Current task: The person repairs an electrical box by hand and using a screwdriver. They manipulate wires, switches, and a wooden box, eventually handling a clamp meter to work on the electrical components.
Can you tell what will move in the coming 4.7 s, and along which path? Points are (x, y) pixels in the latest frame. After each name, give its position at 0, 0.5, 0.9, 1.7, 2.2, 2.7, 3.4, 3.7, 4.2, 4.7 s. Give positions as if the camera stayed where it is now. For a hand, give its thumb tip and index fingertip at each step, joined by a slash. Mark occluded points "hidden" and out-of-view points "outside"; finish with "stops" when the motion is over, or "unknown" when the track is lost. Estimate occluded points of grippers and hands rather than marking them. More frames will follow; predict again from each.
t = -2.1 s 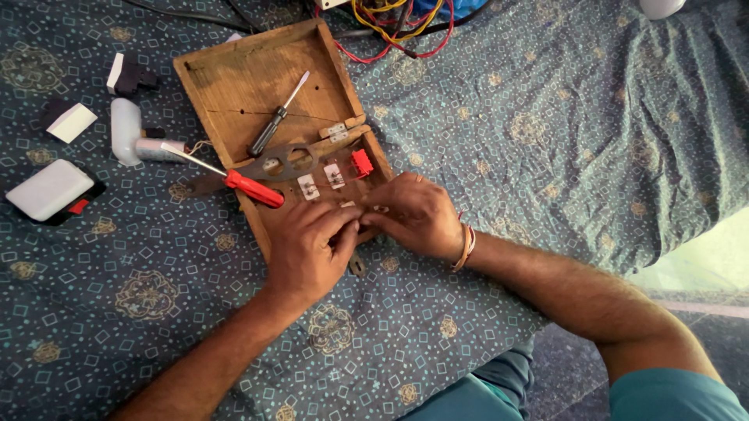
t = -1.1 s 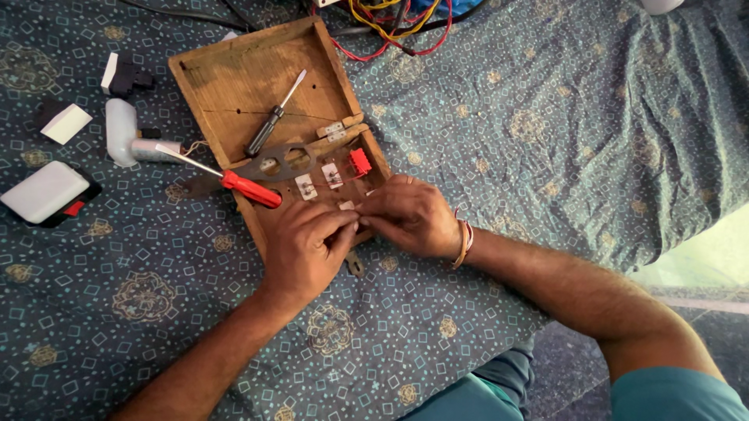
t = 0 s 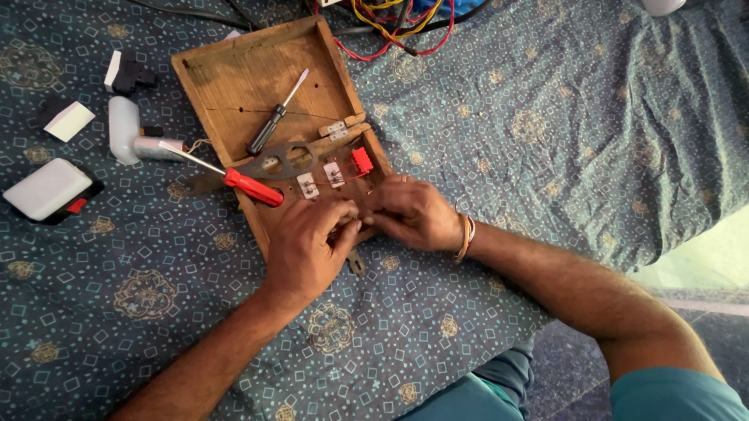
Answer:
left hand: (358, 226)/(351, 214) (358, 223)/(351, 213) (357, 224)/(353, 214) (356, 224)/(351, 216) (359, 230)/(357, 218) (357, 227)/(351, 212) (358, 226)/(352, 216) (354, 221)/(346, 210) (348, 214)/(340, 205) (341, 217)/(336, 206)
right hand: (367, 222)/(368, 215) (370, 221)/(367, 203) (369, 222)/(367, 210) (370, 223)/(368, 213) (371, 217)/(371, 211) (370, 228)/(364, 209) (370, 224)/(371, 210) (367, 220)/(365, 206) (388, 187)/(383, 180) (383, 197)/(380, 186)

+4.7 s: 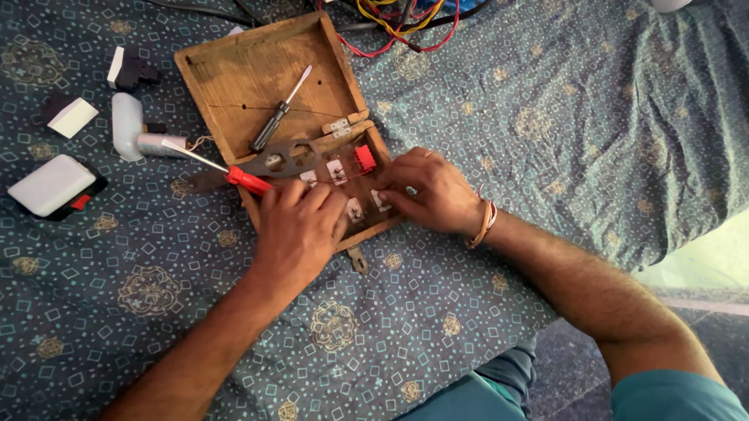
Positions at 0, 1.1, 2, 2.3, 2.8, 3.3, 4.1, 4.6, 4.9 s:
left hand: (344, 215)/(339, 204) (350, 216)/(344, 206) (347, 225)/(341, 218) (350, 230)/(343, 222) (349, 234)/(338, 230) (348, 226)/(340, 218) (343, 223)/(340, 218) (340, 219)/(337, 214) (344, 216)/(340, 208)
right hand: (386, 196)/(383, 185) (389, 196)/(378, 181) (389, 192)/(380, 171) (389, 189)/(378, 171) (389, 192)/(381, 176) (386, 188)/(378, 165) (384, 194)/(381, 163) (389, 184)/(388, 145) (391, 182)/(388, 146)

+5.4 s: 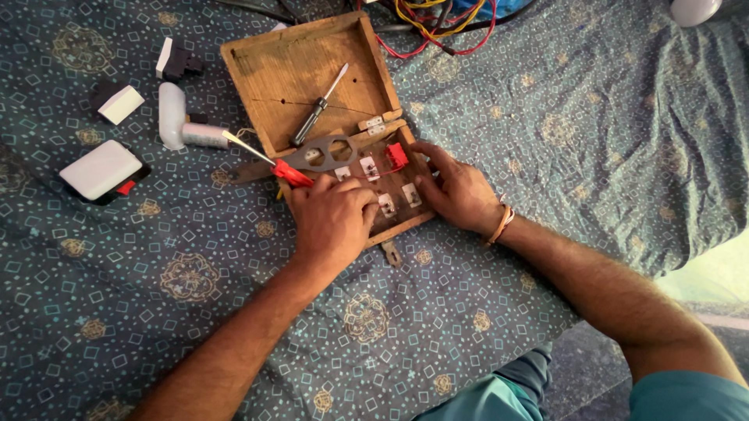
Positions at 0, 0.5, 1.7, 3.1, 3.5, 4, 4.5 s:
right hand: (419, 179)/(416, 143) (418, 178)/(410, 148) (392, 212)/(378, 193) (412, 172)/(417, 158) stops

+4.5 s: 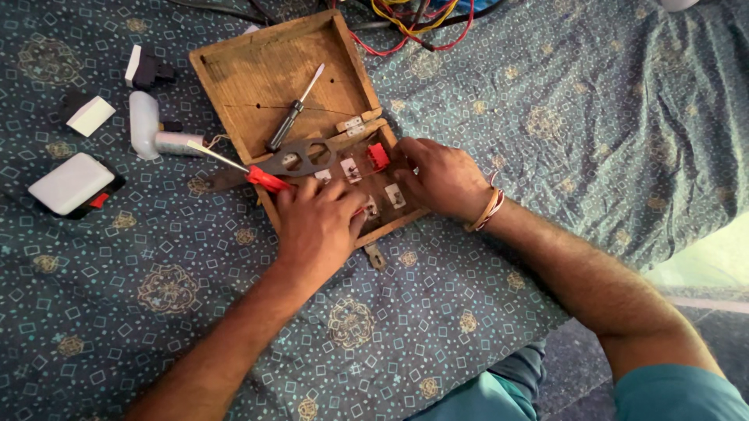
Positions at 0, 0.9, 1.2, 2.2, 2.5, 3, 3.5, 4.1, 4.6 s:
left hand: (362, 216)/(362, 200) (342, 204)/(345, 190) (331, 205)/(338, 192) (342, 201)/(335, 183) (360, 192)/(357, 188) (366, 196)/(366, 193) (374, 204)/(370, 199) (325, 176)/(328, 167) (235, 153)/(230, 145)
right hand: (399, 175)/(400, 156) (399, 174)/(398, 156) (399, 174)/(399, 157) (392, 183)/(389, 174) (386, 194)/(383, 177) (383, 207)/(375, 193) (382, 213)/(379, 203) (392, 192)/(393, 188) (391, 182)/(391, 172)

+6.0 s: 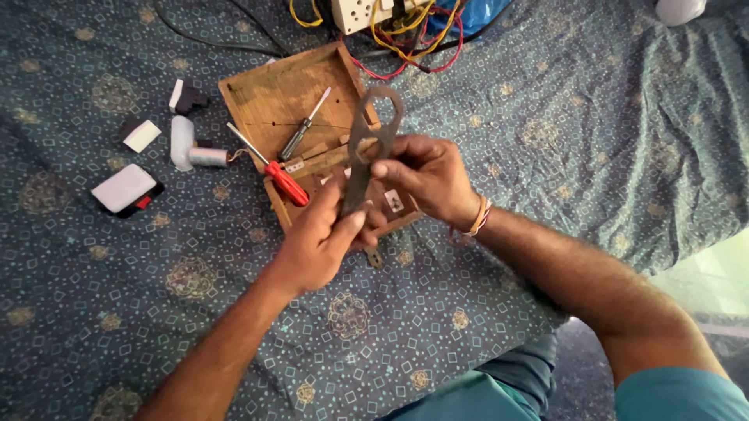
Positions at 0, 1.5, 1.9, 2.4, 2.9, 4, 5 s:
flat metal spanner with hexagonal holes: (364, 161) (304, 92) (305, 89) (309, 87) (312, 92) (314, 110) (334, 139)
left hand: (363, 214)/(370, 197) (264, 70)/(303, 82) (268, 77)/(307, 85) (274, 74)/(311, 80) (277, 78)/(315, 82) (281, 91)/(314, 94) (300, 114)/(350, 102)
right hand: (380, 168)/(373, 154) (332, 127)/(326, 113) (334, 119)/(309, 114) (338, 121)/(318, 107) (336, 119)/(310, 96) (342, 165)/(317, 155) (349, 144)/(321, 110)

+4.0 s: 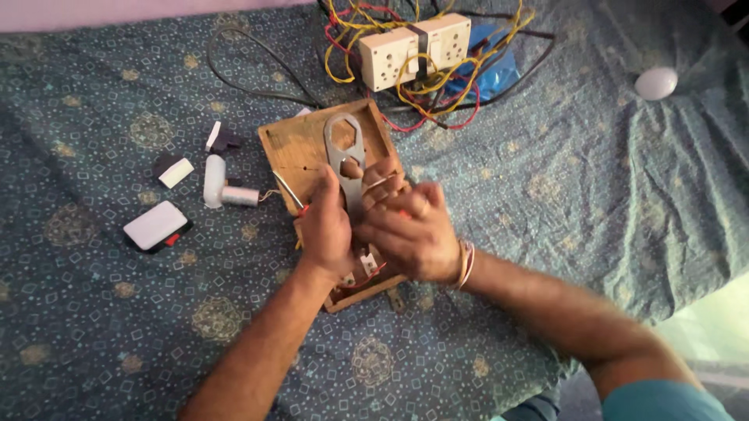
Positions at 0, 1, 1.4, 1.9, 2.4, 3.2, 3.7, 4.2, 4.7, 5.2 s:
flat metal spanner with hexagonal holes: (352, 185) (367, 210) (360, 191) (353, 189) (361, 190) (361, 189) (362, 190) (362, 189) (373, 189) (383, 199)
left hand: (324, 168)/(355, 172) (340, 188)/(384, 178) (327, 172)/(378, 174) (317, 171)/(377, 169) (333, 175)/(386, 172) (358, 178)/(355, 156) (350, 178)/(351, 152) (339, 173)/(353, 142) (359, 179)/(370, 153) (368, 190)/(381, 164)
right hand: (379, 239)/(358, 231) (385, 219)/(367, 192) (417, 176)/(409, 174) (388, 221)/(385, 214) (380, 247)/(370, 237) (405, 199)/(394, 191) (413, 190)/(398, 189) (384, 221)/(375, 209) (390, 216)/(378, 216) (398, 210)/(388, 197)

